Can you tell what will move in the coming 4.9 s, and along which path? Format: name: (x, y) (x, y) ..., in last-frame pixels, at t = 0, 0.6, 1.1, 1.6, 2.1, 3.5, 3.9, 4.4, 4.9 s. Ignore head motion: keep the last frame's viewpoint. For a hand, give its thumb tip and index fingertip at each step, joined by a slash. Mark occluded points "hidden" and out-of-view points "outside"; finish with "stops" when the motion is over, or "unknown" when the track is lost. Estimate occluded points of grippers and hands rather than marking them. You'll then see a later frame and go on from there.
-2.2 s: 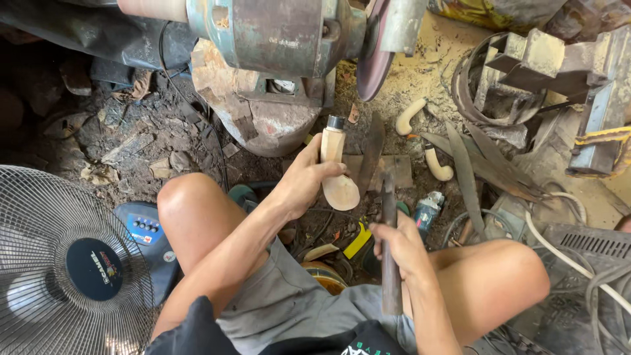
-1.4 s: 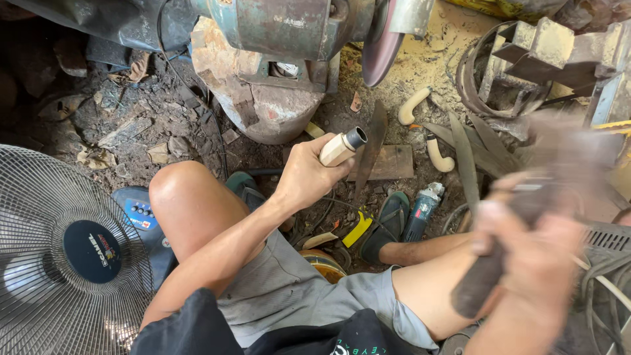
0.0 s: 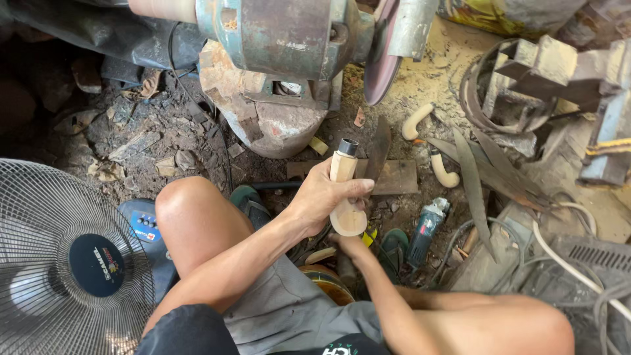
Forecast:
wooden knife handle with metal ferrule: (344, 184) (350, 182) (366, 224) (362, 273) (339, 283) (285, 143) (285, 144) (285, 143) (286, 140)
claw hammer: (346, 266) (309, 241) stops
blue angle grinder: (426, 233) (428, 225) (429, 206) (440, 241) (390, 234) (327, 188) (326, 188) (324, 186) (320, 183)
left hand: (369, 185)/(363, 174) (363, 191)/(364, 169) (377, 236)/(368, 217) (389, 298)/(389, 268) (366, 285)/(365, 260) (298, 136)/(290, 131) (300, 137)/(292, 127) (297, 140)/(292, 128) (297, 141)/(293, 130)
right hand: (321, 220)/(325, 206) (409, 212)/(418, 216) (417, 198)/(410, 201) (471, 246)/(423, 209) (430, 217)/(385, 217) (358, 174)/(345, 186) (358, 175)/(346, 186) (358, 171)/(344, 184) (356, 167)/(341, 180)

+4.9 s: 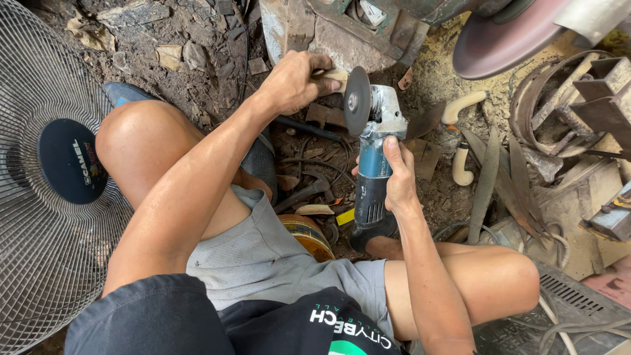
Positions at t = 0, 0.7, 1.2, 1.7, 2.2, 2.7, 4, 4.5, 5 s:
wooden knife handle with metal ferrule: (323, 77) (324, 70) (324, 73) (322, 76) (326, 68) (322, 68) (319, 66) (315, 65) (314, 60)
left hand: (335, 84)/(334, 68) (336, 77)/(337, 65) (336, 80)/(336, 70) (337, 84)/(337, 76) (333, 81)/(338, 65) (332, 83)/(337, 65) (327, 85)/(332, 58) (339, 84)/(338, 63) (317, 89)/(337, 65)
right hand: (394, 138)/(368, 146) (391, 145)/(369, 149) (392, 143)/(369, 148) (395, 141)/(368, 149) (404, 144)/(374, 148) (395, 142)/(370, 149) (408, 144)/(377, 148) (394, 141)/(368, 149) (398, 136)/(370, 142)

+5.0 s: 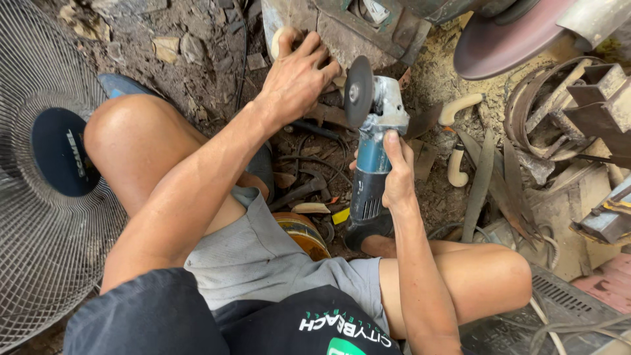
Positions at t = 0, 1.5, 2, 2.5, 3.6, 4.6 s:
wooden knife handle with metal ferrule: (314, 57) (333, 69) (337, 72) (338, 70) (332, 72) (323, 152)
blue angle grinder: (373, 150) (377, 157) (378, 154) (378, 153) (383, 163) (416, 197)
left hand: (317, 86)/(337, 63) (309, 75)/(334, 55) (318, 77)/(340, 56) (322, 74)/(340, 52) (311, 94)/(329, 70) (337, 167)/(337, 143)
right hand: (397, 135)/(368, 141) (398, 143)/(372, 147) (397, 140)/(373, 146) (400, 138)/(374, 145) (413, 153)/(376, 153) (432, 184)/(400, 182)

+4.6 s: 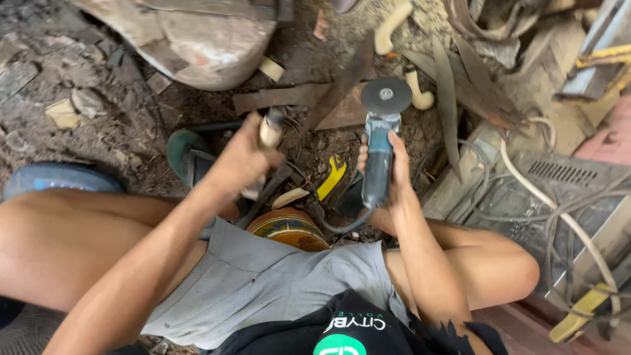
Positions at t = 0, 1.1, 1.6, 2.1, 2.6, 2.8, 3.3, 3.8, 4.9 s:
wooden knife handle with metal ferrule: (264, 148) (288, 137) (278, 153) (281, 156) (284, 144) (294, 144) (309, 142) (302, 124) (311, 130)
claw hammer: (268, 189) (268, 189) (268, 189) (268, 189) hidden hidden hidden (352, 207) (512, 258)
blue angle grinder: (381, 148) (423, 116) (414, 132) (411, 137) (408, 147) stops
left hand: (284, 158)/(275, 131) (313, 136)/(297, 126) (303, 148)/(294, 141) (298, 154)/(291, 140) (302, 141)/(293, 124) (313, 141)/(303, 127) (325, 153)/(319, 128) (320, 136)/(303, 119) (313, 136)/(306, 125)
right hand: (390, 127)/(362, 137) (391, 131)/(403, 119) (386, 146)/(399, 137) (383, 145)/(402, 138) (304, 156)/(308, 167) (254, 174)/(257, 181) (268, 154)/(273, 152) (346, 163)/(355, 157) (453, 183)/(505, 147)

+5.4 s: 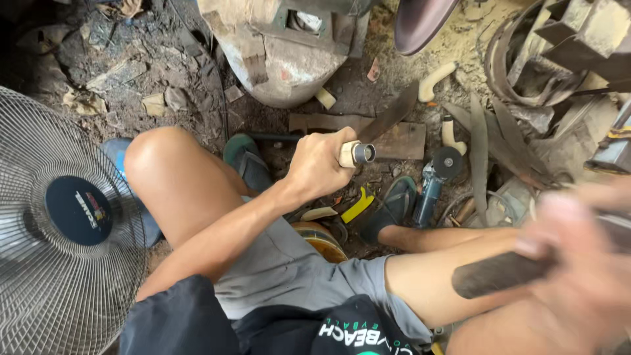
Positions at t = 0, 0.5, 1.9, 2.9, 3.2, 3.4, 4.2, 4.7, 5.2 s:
wooden knife handle with metal ferrule: (353, 154) (350, 148) (326, 117) (323, 65) (330, 66) (332, 68) (335, 69) (319, 55) (331, 69)
claw hammer: (562, 251) (410, 195) (395, 227) (376, 126) (442, 152) (380, 126) (443, 171) (398, 139) (469, 185)
left hand: (354, 155)/(353, 143) (354, 157)/(355, 146) (354, 117)/(336, 104) (344, 56)/(328, 50) (339, 69)/(327, 60) (338, 63)/(327, 57) (344, 69)/(331, 65) (343, 60)/(326, 38) (347, 73)/(332, 73)
right hand: (535, 188)/(577, 180) (387, 187)/(396, 176) (379, 198)/(385, 196) (359, 112)/(367, 112) (368, 105)/(378, 100) (361, 107)/(368, 93) (418, 188)/(416, 167) (401, 139)/(394, 142) (380, 132)/(378, 139)

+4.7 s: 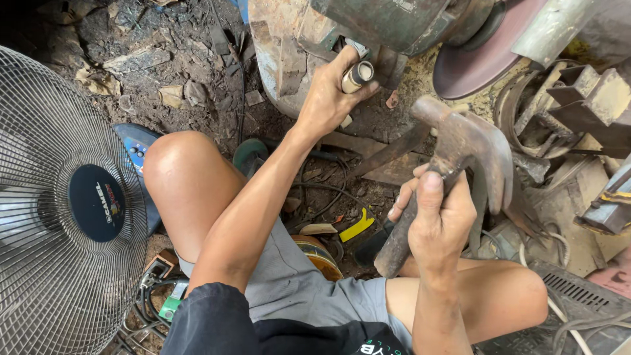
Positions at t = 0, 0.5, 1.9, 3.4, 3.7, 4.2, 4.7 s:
wooden knife handle with metal ferrule: (355, 79) (363, 94) (347, 77) (358, 80) (360, 88) (359, 82) (368, 89)
claw hammer: (434, 179) (526, 250) (429, 192) (441, 166) (401, 151) (404, 151) (430, 188)
left hand: (378, 88)/(365, 64) (377, 100)/(363, 98) (381, 79)/(364, 60) (380, 90)/(367, 77) (371, 87)/(360, 79) (384, 89)/(363, 84) (387, 101)/(387, 70)
right hand: (434, 179)/(421, 178) (429, 175)/(417, 177) (423, 181)/(411, 185) (423, 184)/(425, 163) (376, 138)/(386, 147) (392, 154)/(395, 159) (419, 191)/(408, 196)

